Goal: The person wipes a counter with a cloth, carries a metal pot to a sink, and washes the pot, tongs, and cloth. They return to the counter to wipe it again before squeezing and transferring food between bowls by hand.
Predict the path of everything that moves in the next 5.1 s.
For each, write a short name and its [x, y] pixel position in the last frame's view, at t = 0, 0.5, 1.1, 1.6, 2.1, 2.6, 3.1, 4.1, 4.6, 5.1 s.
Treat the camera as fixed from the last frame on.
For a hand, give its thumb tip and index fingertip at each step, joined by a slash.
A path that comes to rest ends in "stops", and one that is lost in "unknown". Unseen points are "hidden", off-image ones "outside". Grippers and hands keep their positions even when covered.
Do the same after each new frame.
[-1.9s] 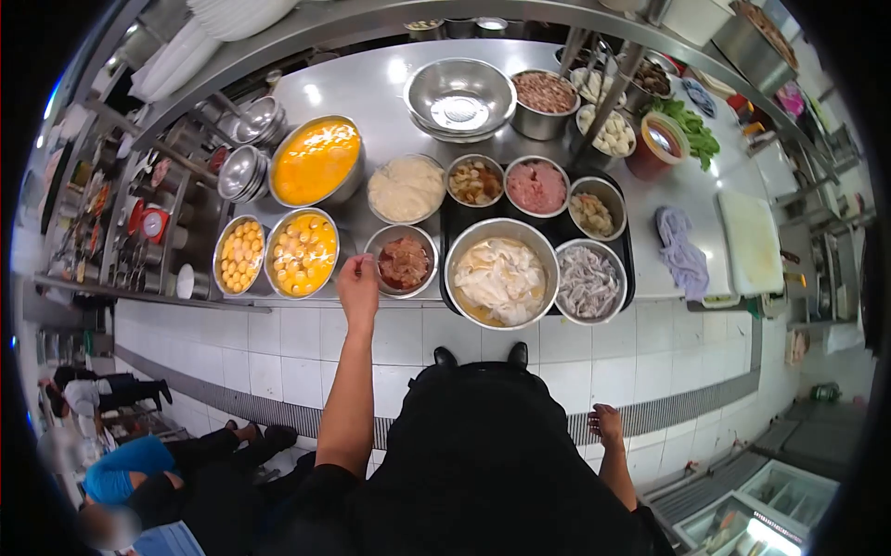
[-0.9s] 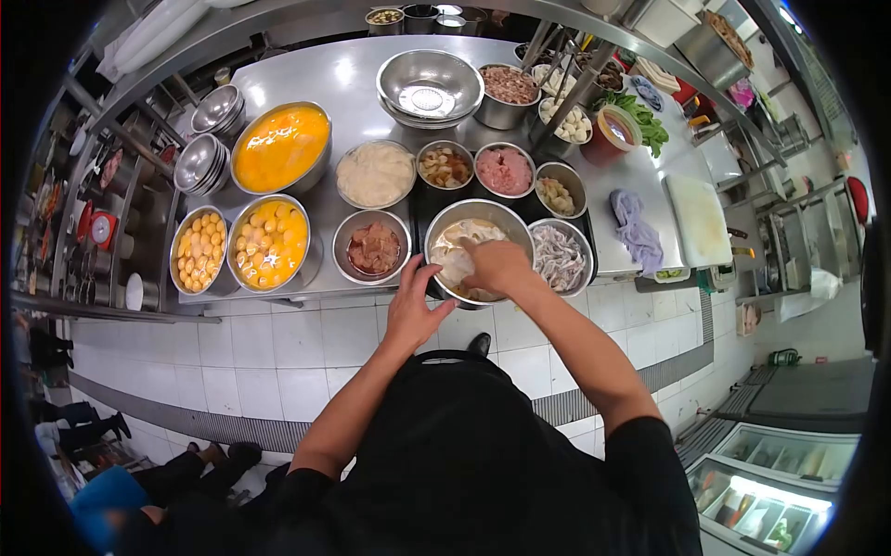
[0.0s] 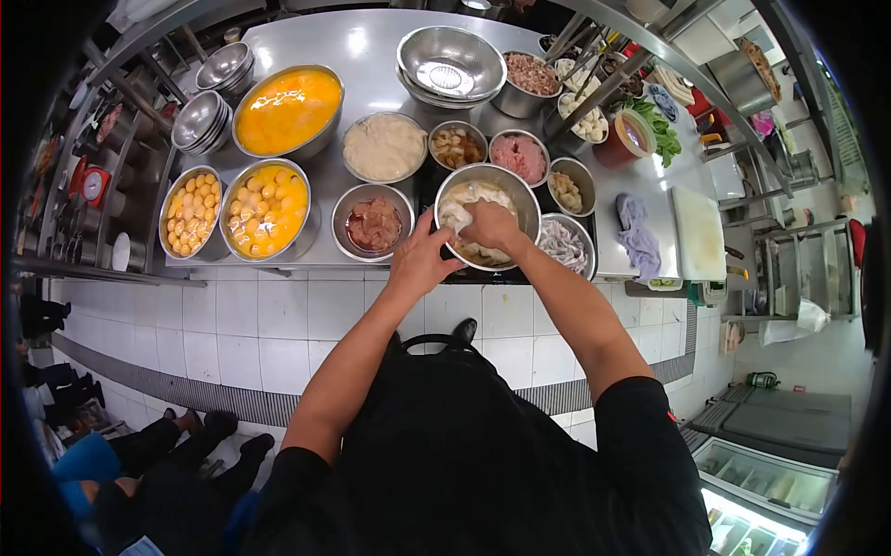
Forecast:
wet white sheet wad: [465, 213] [485, 212] [487, 214] [505, 208] [497, 194] [497, 202] [492, 185] [496, 189] [488, 216] [481, 211]
left hand: [458, 265]/[449, 245] [480, 223]/[486, 190] [478, 209]/[475, 194] [488, 224]/[488, 193] [497, 209]/[495, 192] [487, 207]/[493, 191] [490, 199]/[487, 185] [492, 189]/[495, 176] [473, 227]/[480, 209] [463, 209]/[466, 188]
right hand: [467, 233]/[468, 216] [487, 227]/[479, 210] [506, 214]/[501, 196] [525, 206]/[523, 190] [508, 203]/[510, 187] [509, 213]/[509, 190] [500, 195]/[506, 188] [505, 191]/[501, 183] [497, 206]/[490, 196] [490, 204]/[482, 191]

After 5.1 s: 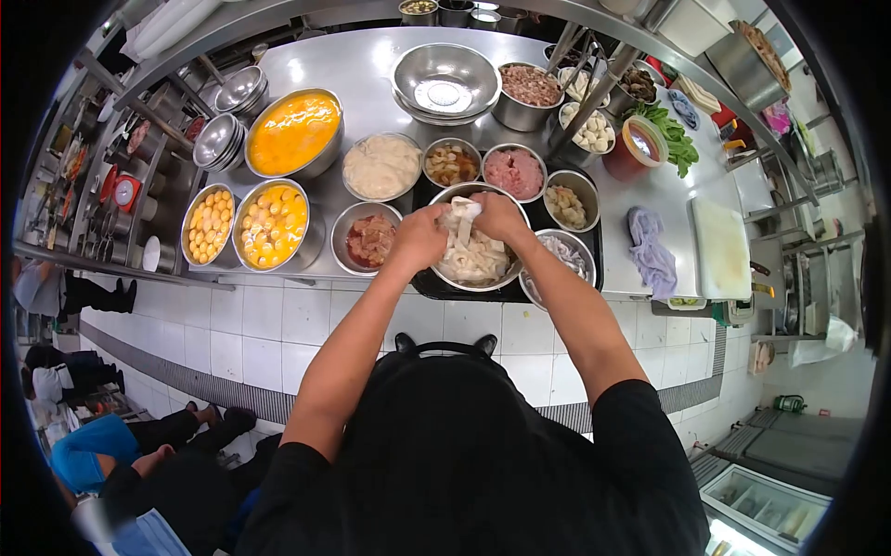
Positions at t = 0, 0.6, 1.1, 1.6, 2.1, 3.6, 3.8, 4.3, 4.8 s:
shallow metal bowl: [381, 167] [381, 167] [381, 167] [381, 167] [382, 167] [482, 220] [482, 211] [482, 203] [481, 188]
wet white sheet wad: [465, 229] [482, 209] [472, 207] [477, 241] [472, 242] hidden hidden hidden hidden
pale sliced meat: [381, 167] [381, 167] [381, 167] [381, 167] [382, 167] [481, 229] [474, 223] [468, 232] [464, 245]
left hand: [443, 227]/[448, 207] [470, 219]/[466, 202] [467, 221]/[465, 212] [461, 227]/[459, 205] [350, 186]/[353, 188] [466, 215]/[462, 209] [470, 211]/[465, 207] [460, 207]/[456, 201] [449, 200]/[449, 189]
right hand: [479, 221]/[473, 209] [486, 211]/[473, 196] [479, 228]/[468, 197] [494, 233]/[489, 222] [515, 235]/[515, 230] [511, 249]/[523, 217] [488, 247]/[501, 214] [482, 234]/[492, 202] [495, 220]/[495, 201]

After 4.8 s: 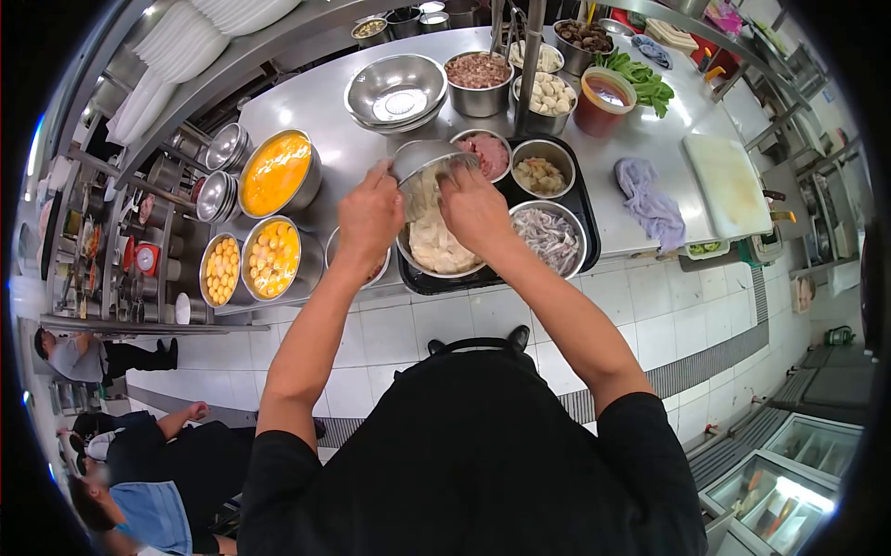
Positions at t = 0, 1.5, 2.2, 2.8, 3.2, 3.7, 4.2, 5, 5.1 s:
purple cloth: [649, 203] [649, 203] [657, 198] [744, 157] [792, 160] [805, 159] [777, 176] [759, 119] [760, 100]
shallow metal bowl: [429, 178] [665, 174] [755, 415] [767, 423] [807, 370] [830, 316] [824, 288] [816, 133] [816, 128]
left hand: [394, 196]/[391, 187] [557, 161]/[559, 160] [675, 220]/[666, 199] [763, 148]/[757, 151] [808, 158]/[803, 152] [815, 155]/[812, 152] [784, 173]/[779, 170] [763, 113]/[760, 112] [765, 96]/[761, 96]
right hand: [450, 204]/[447, 186] [684, 228]/[677, 228] [741, 437]/[739, 435] [755, 438]/[753, 437] [800, 382]/[798, 381] [827, 329]/[825, 329] [824, 298]/[821, 298] [819, 142]/[819, 142] [819, 137]/[819, 137]

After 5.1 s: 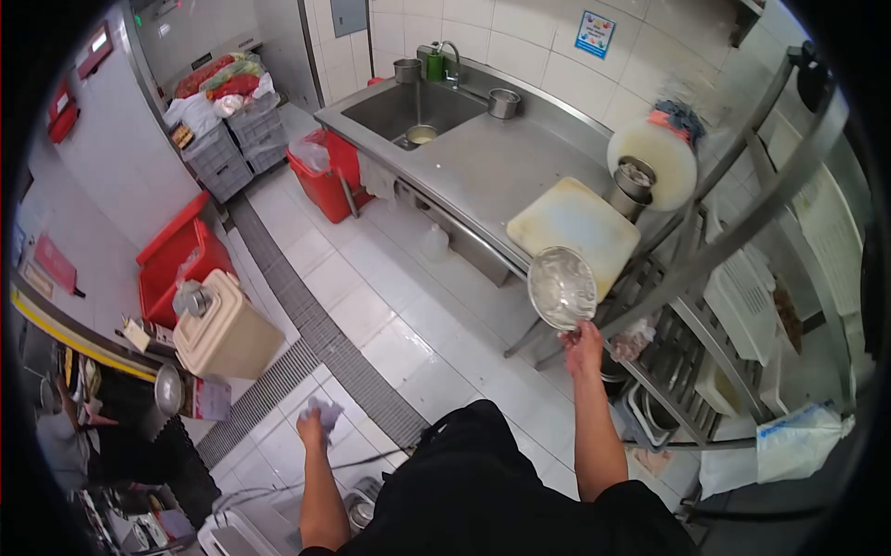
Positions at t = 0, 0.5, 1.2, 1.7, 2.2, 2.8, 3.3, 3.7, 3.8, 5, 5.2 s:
purple cloth: [323, 414] [323, 179] [369, 63] [433, 79] [421, 79] [421, 78] [418, 82] [422, 75] [421, 75] [412, 50] [417, 44]
shallow metal bowl: [562, 288] [532, 202] [430, 150] [423, 135] stops
left hand: [317, 409]/[315, 407] [299, 192]/[301, 196] [368, 77]/[370, 75] [439, 81]/[445, 77] [431, 82]/[431, 88] [423, 80]/[430, 80] [435, 91]/[440, 91] [426, 70]/[433, 71] [422, 75]/[428, 77] [417, 64]/[425, 65] [421, 54]/[425, 46]
right hand: [579, 321]/[577, 321] [539, 196]/[538, 198] [426, 122]/[427, 127] [433, 92]/[432, 95] [432, 78]/[435, 80] [431, 71]/[435, 77] [428, 62]/[428, 67] [432, 80]/[437, 83] [432, 77]/[437, 81] [415, 53]/[416, 52] [423, 38]/[421, 41]

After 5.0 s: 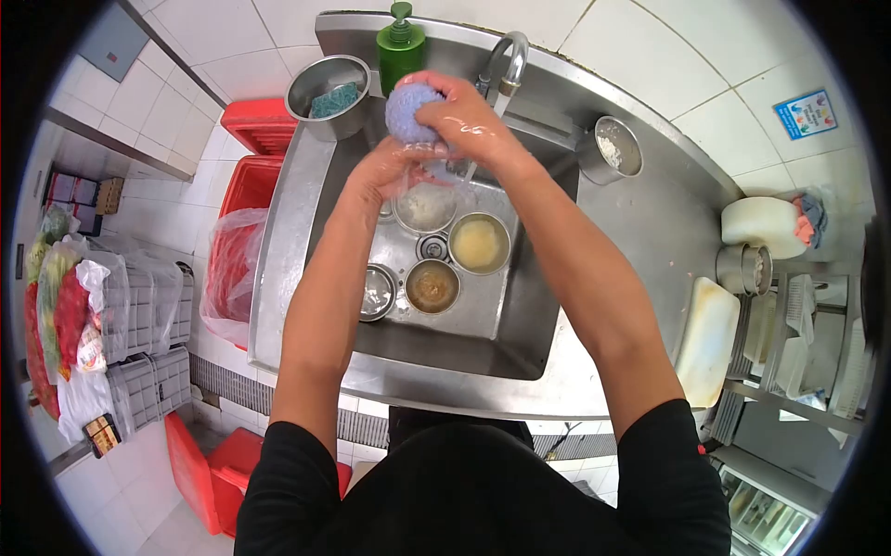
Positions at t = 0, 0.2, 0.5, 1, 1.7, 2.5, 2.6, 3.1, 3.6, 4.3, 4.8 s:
purple cloth: [414, 113] [439, 88] [434, 131] [405, 110] [418, 237] [541, 270] [578, 284] [659, 431] [714, 502] outside [595, 535]
chrome faucet handle: [458, 94] [458, 94] [458, 94] [458, 94] [458, 94] [458, 88] [477, 92] [477, 92] hidden hidden hidden
left hand: [442, 150]/[446, 123] [441, 109]/[443, 71] [409, 102]/[425, 85] [404, 130]/[402, 125] [426, 221]/[428, 223] [446, 83]/[444, 82] [447, 97]/[439, 85] [663, 409]/[681, 414] [714, 500]/[719, 497] [654, 414]/[653, 412] [685, 484]/[683, 482]
right hand: [423, 115]/[405, 94] [447, 51]/[425, 56] [403, 132]/[405, 124] [416, 118]/[415, 101] [422, 246]/[434, 225] [531, 276]/[536, 263] [569, 289]/[571, 273] [659, 419]/[662, 412] [714, 504]/[717, 504] [570, 551]/outside [603, 536]/[592, 533]

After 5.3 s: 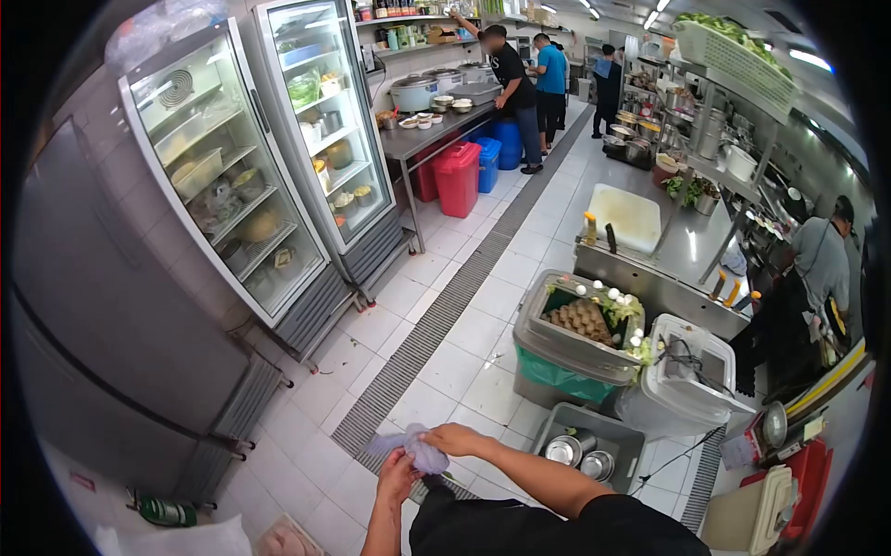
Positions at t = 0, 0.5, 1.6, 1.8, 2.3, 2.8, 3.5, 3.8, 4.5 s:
purple cloth: [412, 448] [442, 301] [411, 151] [401, 134] [422, 140] [450, 119] [429, 143] [386, 134] [433, 134]
left hand: [411, 454]/[409, 443] [413, 314]/[406, 311] [403, 145]/[411, 148] [399, 129]/[400, 130] [429, 142]/[427, 142] [456, 116]/[454, 118] [433, 141]/[429, 143] [391, 135]/[390, 137] [436, 133]/[432, 135]
right hand: [421, 434]/[432, 440] [454, 292]/[454, 289] [503, 222]/[502, 225] [504, 255]/[503, 260] [516, 164]/[516, 168] [501, 166]/[502, 170] [508, 143]/[510, 148] [493, 141]/[495, 145] [500, 147]/[501, 151]

